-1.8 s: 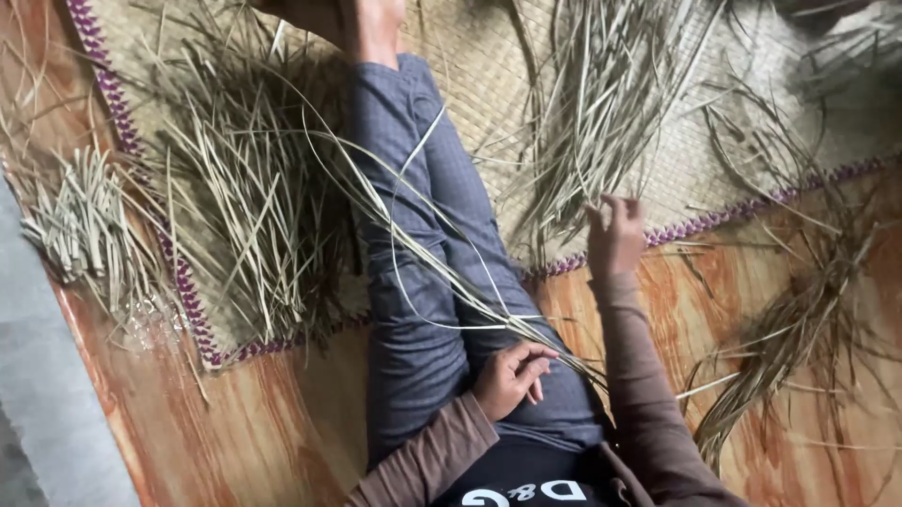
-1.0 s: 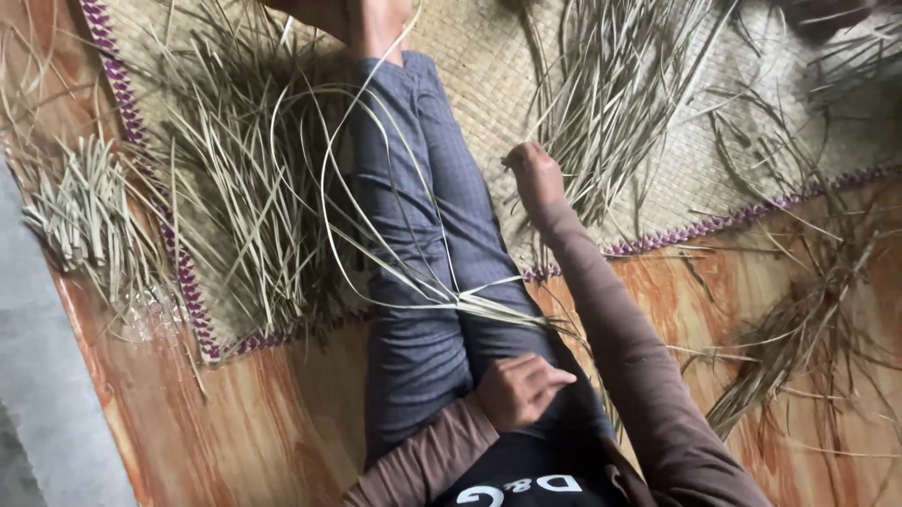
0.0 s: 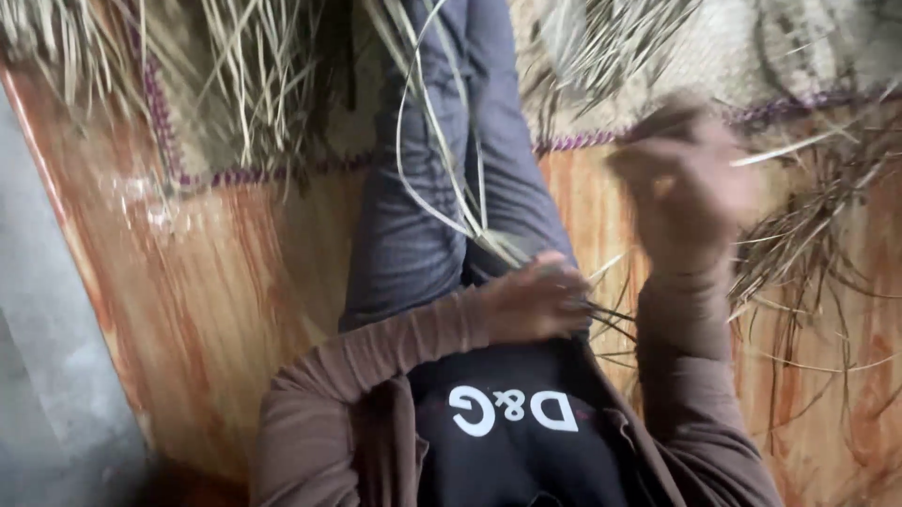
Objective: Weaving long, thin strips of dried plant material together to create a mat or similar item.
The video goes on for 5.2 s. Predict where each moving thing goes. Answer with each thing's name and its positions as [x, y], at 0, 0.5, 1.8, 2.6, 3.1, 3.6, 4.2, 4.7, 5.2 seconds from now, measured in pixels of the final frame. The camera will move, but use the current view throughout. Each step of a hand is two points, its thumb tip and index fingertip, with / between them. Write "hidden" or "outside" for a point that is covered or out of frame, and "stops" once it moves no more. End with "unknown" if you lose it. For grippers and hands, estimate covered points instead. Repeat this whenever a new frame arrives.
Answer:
partly woven bundle of dried strips: [486, 239] [498, 212] stops
single long dried strip: [775, 152] [475, 253] [460, 229] [460, 230] [436, 246] [444, 231] [375, 235] [427, 225] [447, 240]
left hand: [575, 313]/[589, 301] [493, 259]/[491, 246] [486, 238]/[482, 235] [417, 239]/[415, 242] [463, 248]/[465, 249] [446, 234]/[443, 234] [277, 258]/[279, 253] [481, 225]/[478, 215] [493, 227]/[489, 224]
right hand: [597, 156]/[615, 165] [494, 248]/[496, 244] [496, 236]/[497, 231] [664, 175]/[662, 173] [621, 177]/[629, 162] [517, 226]/[520, 222] [533, 212]/[533, 211] [515, 224]/[517, 218] [502, 227]/[503, 219]

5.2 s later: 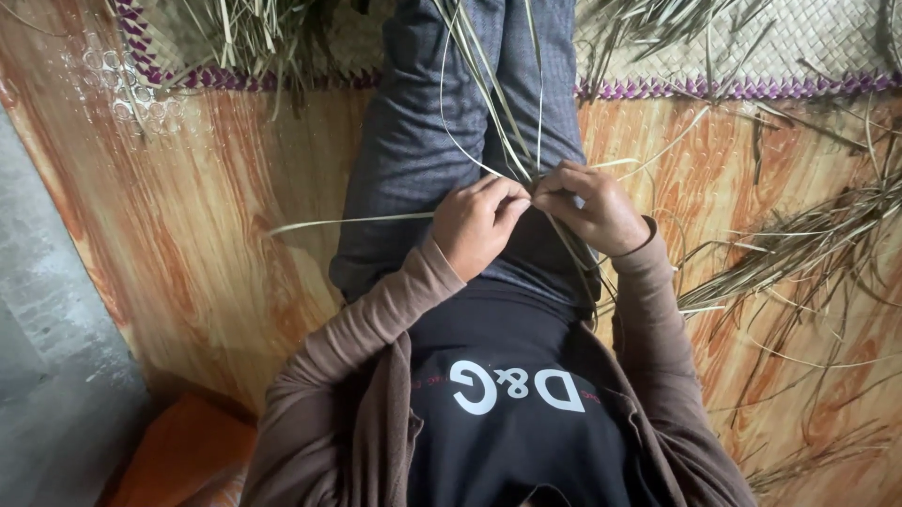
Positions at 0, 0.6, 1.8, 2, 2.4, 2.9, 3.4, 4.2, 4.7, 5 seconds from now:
partly woven bundle of dried strips: [533, 183] [533, 183] [521, 184] [528, 183] [542, 185] [542, 184] [536, 180] [538, 182] [524, 164] [538, 174]
single long dried strip: [472, 208] [491, 209] [484, 198] [495, 195] [502, 190] [511, 186] [505, 189] [503, 190] [495, 190] [503, 188]
left hand: [529, 204]/[524, 199] [508, 205]/[503, 205] [503, 187]/[504, 187] [511, 189]/[511, 187] [522, 184]/[516, 183] stops
right hand: [537, 204]/[539, 195] [746, 119]/[747, 123] [522, 222]/[551, 187] [509, 234]/[547, 184] [539, 206]/[556, 187] [540, 203]/[554, 195] [541, 202]/[548, 193] [534, 214]/[549, 208] [528, 172]/[533, 169] [588, 144]/[576, 153]

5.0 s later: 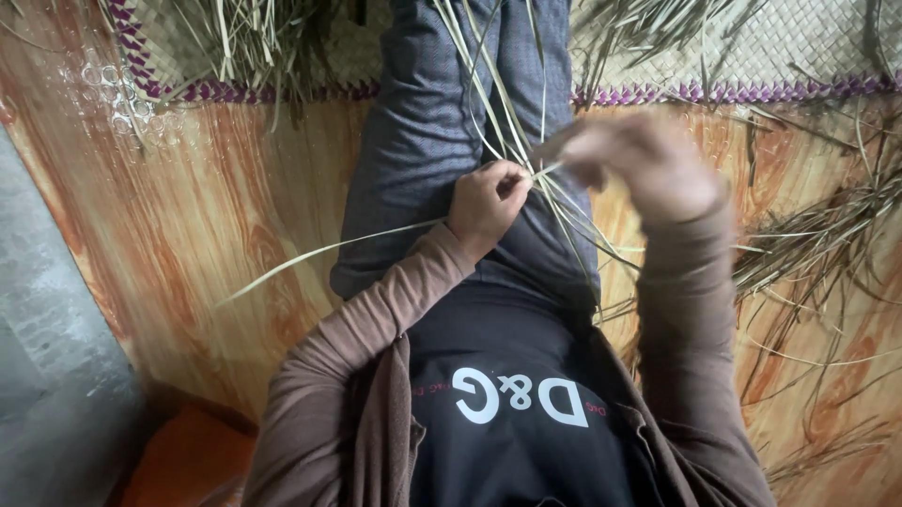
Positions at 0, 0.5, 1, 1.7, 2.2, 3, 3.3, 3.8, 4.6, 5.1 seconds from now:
partly woven bundle of dried strips: [537, 173] [537, 181] [536, 184] [537, 187] [555, 199] [542, 178] [554, 179] [524, 176] [524, 173] [530, 169]
single long dried strip: [505, 190] [507, 193] [500, 182] [504, 185] [517, 192] [524, 176] [548, 182] [520, 184] [526, 188] [530, 184]
left hand: [530, 183]/[521, 181] [523, 185]/[518, 186] [528, 186]/[521, 190] [527, 187]/[523, 187] [547, 193]/[543, 191] [532, 168]/[530, 168] [291, 61]/[300, 50] [509, 160]/[512, 151] [504, 183]/[496, 183] [511, 183]/[513, 161]
right hand: [586, 143]/[575, 152] [559, 145]/[559, 143] [541, 199]/[546, 210] [590, 278]/[589, 269] [583, 200]/[587, 161] [542, 183]/[527, 198] [555, 183]/[546, 202] [523, 183]/[518, 205] [538, 172]/[522, 201] [537, 168]/[519, 197]

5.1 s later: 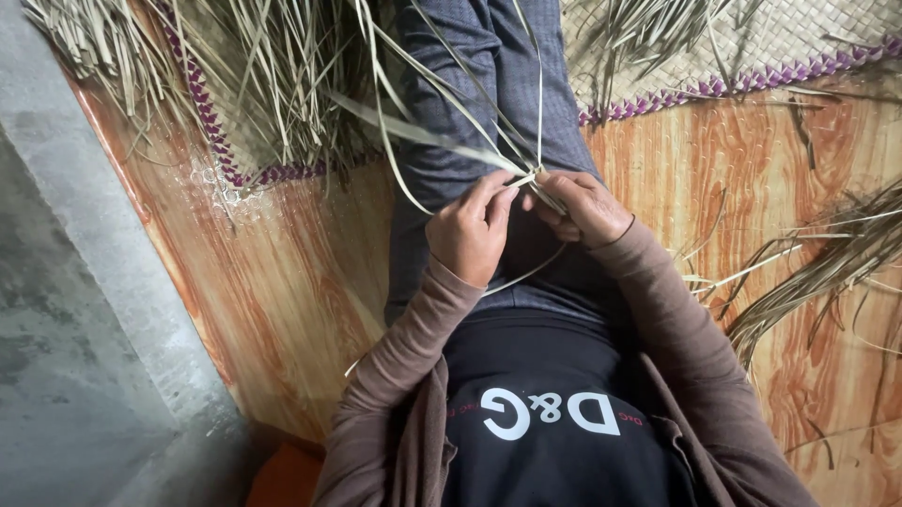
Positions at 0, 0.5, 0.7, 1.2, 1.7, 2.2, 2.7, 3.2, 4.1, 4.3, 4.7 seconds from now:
partly woven bundle of dried strips: [533, 176] [529, 175] [531, 179] [532, 185] [554, 190] [556, 189] [557, 189] [559, 182] [560, 189] [556, 191] [550, 190]
left hand: [513, 192]/[512, 172] [518, 173]/[517, 175] [525, 179]/[515, 184] [525, 191]/[513, 200] [545, 195]/[530, 201] [555, 198]/[539, 199] [551, 199]/[539, 200] [554, 182]/[542, 186] [547, 197]/[542, 197] stops
right hand: [542, 174]/[532, 203] [539, 180]/[534, 208] [536, 183]/[534, 211] [741, 218]/[717, 196] [571, 194]/[573, 188] [564, 185]/[568, 180] [559, 208]/[575, 184] [564, 196]/[566, 187] [576, 198]/[585, 185] [565, 204]/[577, 189] [563, 199]/[582, 195]

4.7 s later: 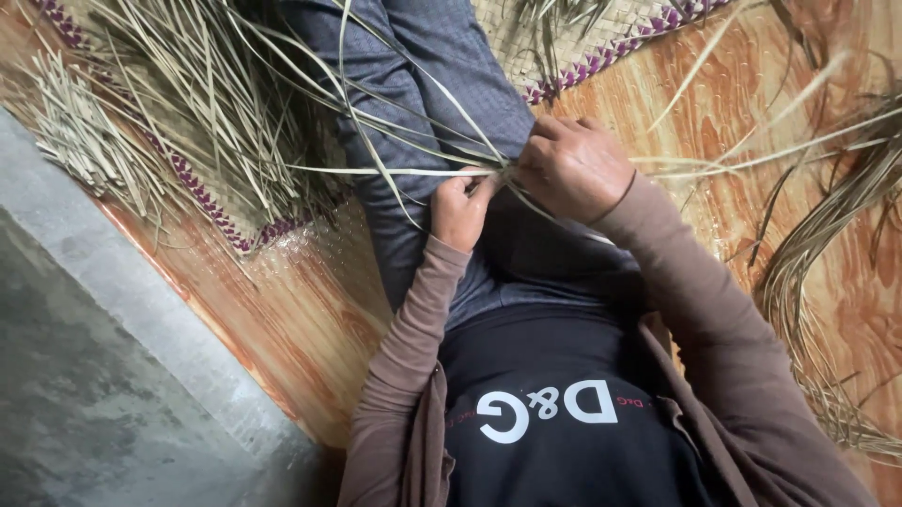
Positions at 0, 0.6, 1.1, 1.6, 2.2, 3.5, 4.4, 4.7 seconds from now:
right hand: [518, 176]/[534, 166] [528, 155]/[528, 149] [528, 175]/[529, 168] [528, 181]/[529, 175] [514, 203]/[521, 170] [491, 170]/[494, 164] [522, 209]/[519, 197] [534, 195]/[544, 180]

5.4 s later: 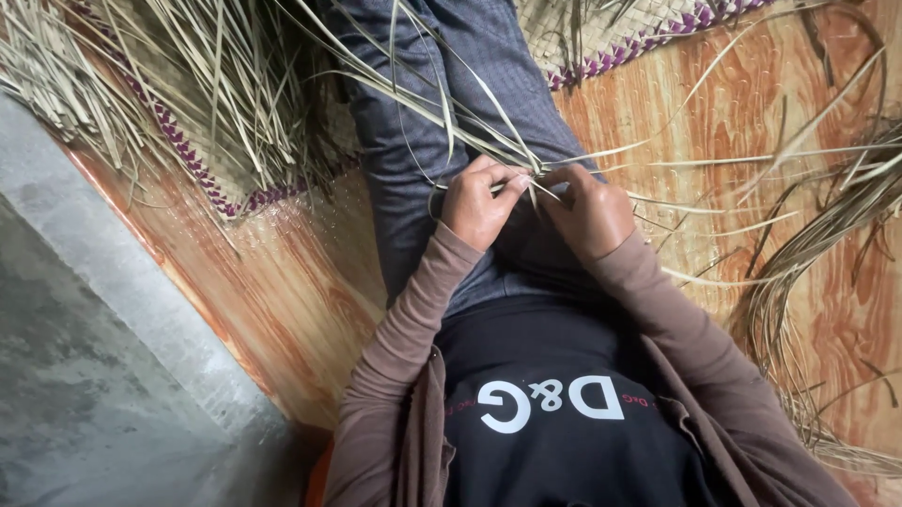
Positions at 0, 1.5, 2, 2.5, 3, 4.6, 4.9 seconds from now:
partly woven bundle of dried strips: [537, 172] [534, 169] [543, 184] [527, 183] stops
right hand: [546, 202]/[549, 182] [645, 87]/[638, 51] [662, 112]/[739, 84] [559, 214]/[553, 148] [572, 186]/[558, 168] [523, 210]/[547, 215] [529, 205]/[548, 208]

